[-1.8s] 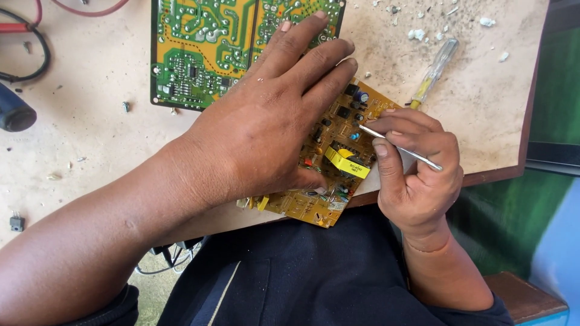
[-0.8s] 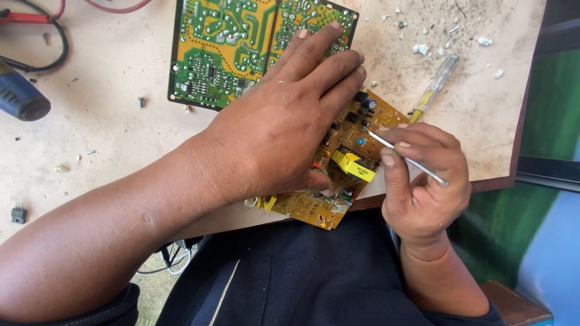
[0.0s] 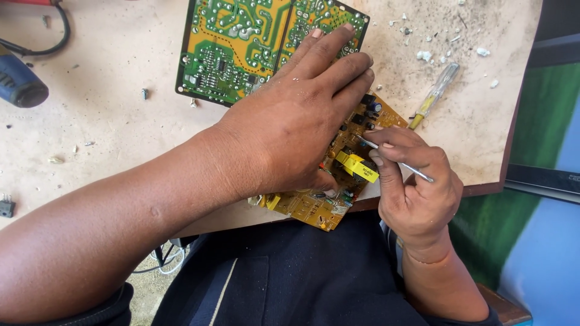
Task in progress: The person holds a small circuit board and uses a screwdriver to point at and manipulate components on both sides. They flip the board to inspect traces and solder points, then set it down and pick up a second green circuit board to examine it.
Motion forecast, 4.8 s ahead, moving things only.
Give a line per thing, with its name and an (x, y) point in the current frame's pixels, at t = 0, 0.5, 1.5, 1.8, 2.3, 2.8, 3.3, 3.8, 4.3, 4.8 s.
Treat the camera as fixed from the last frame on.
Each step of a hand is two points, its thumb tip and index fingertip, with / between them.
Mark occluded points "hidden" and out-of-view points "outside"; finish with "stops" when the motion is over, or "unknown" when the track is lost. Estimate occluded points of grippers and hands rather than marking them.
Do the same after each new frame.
thin metal tweezers: (396, 158) (399, 157) (397, 157) (396, 156) (395, 153) (403, 141) (401, 146) (402, 145) (433, 140) (439, 159)
left hand: (329, 195)/(367, 71) (329, 196)/(366, 71) (331, 197)/(365, 70) (332, 196)/(363, 70) (332, 194)/(363, 69) (332, 196)/(363, 69) (332, 197)/(363, 70) (332, 194)/(363, 70) (334, 196)/(369, 69) (347, 180)/(408, 78)
right hand: (380, 149)/(388, 154) (381, 149)/(391, 151) (377, 147)/(387, 147) (375, 148)/(384, 146) (377, 147)/(382, 144) (382, 139)/(392, 137) (379, 139)/(389, 138) (377, 140)/(388, 138) (411, 134)/(419, 132) (370, 197)/(408, 154)

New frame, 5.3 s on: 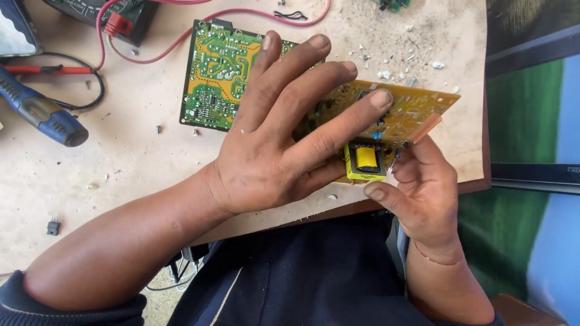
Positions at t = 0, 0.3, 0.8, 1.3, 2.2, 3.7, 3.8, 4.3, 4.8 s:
circuit board with brown component side and green underside: (373, 134) (377, 133) (405, 107) (380, 119) (399, 107) (321, 142) (319, 143) (335, 137) (418, 105)
thin metal tweezers: (395, 163) (403, 165) hidden hidden (465, 147) (375, 165) (373, 164) (393, 168) hidden
left hand: (355, 152)/(377, 97) (353, 163)/(376, 103) (340, 158)/(331, 16) (331, 131)/(315, 36) (353, 195)/(339, 53) (314, 189)/(307, 186) (315, 190)/(309, 186) (331, 189)/(330, 176) (429, 189)/(407, 132)
right hand: (370, 185)/(389, 115) (369, 189)/(388, 123) (441, 154)/(442, 104) (423, 140)/(418, 110) (414, 165)/(439, 137) (323, 214)/(349, 169) (322, 217)/(347, 169) (350, 212)/(365, 173) (452, 191)/(432, 164)

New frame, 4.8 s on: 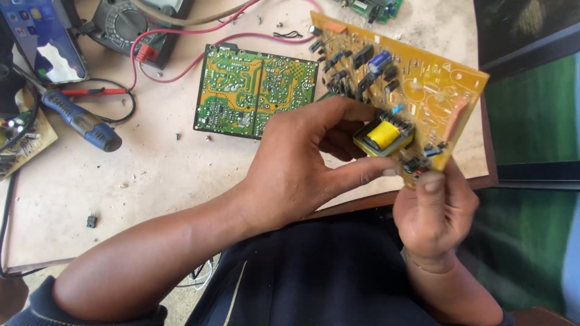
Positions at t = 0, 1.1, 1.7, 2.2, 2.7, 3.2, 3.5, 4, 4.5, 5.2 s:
circuit board with brown component side and green underside: (394, 101) (356, 137) (354, 141) (355, 133) (352, 135) (350, 141) stops
thin metal tweezers: hidden (447, 117) (436, 119) (434, 99) (464, 81) (432, 83) (441, 73) (405, 114) (408, 115) (387, 126)
clear and yellow screwdriver: hidden hidden hidden hidden hidden (412, 99) (416, 89) (381, 87) (361, 94) (358, 115)
left hand: (393, 169)/(375, 122) (319, 138)/(340, 115) (317, 148)/(333, 131) (304, 161)/(306, 113) (311, 171)/(298, 118) (305, 169)/(297, 128) (289, 197)/(287, 151) (384, 101)/(392, 95) (342, 109)/(376, 78) (324, 117)/(371, 103)
right hand: (432, 178)/(416, 156) (406, 141)/(445, 91) (395, 133)/(427, 92) (393, 122)/(429, 73) (425, 102)/(444, 66) (418, 104)/(408, 86) (426, 92)/(421, 80) (385, 124)/(381, 109) (398, 119)/(436, 80) (393, 133)/(381, 116)

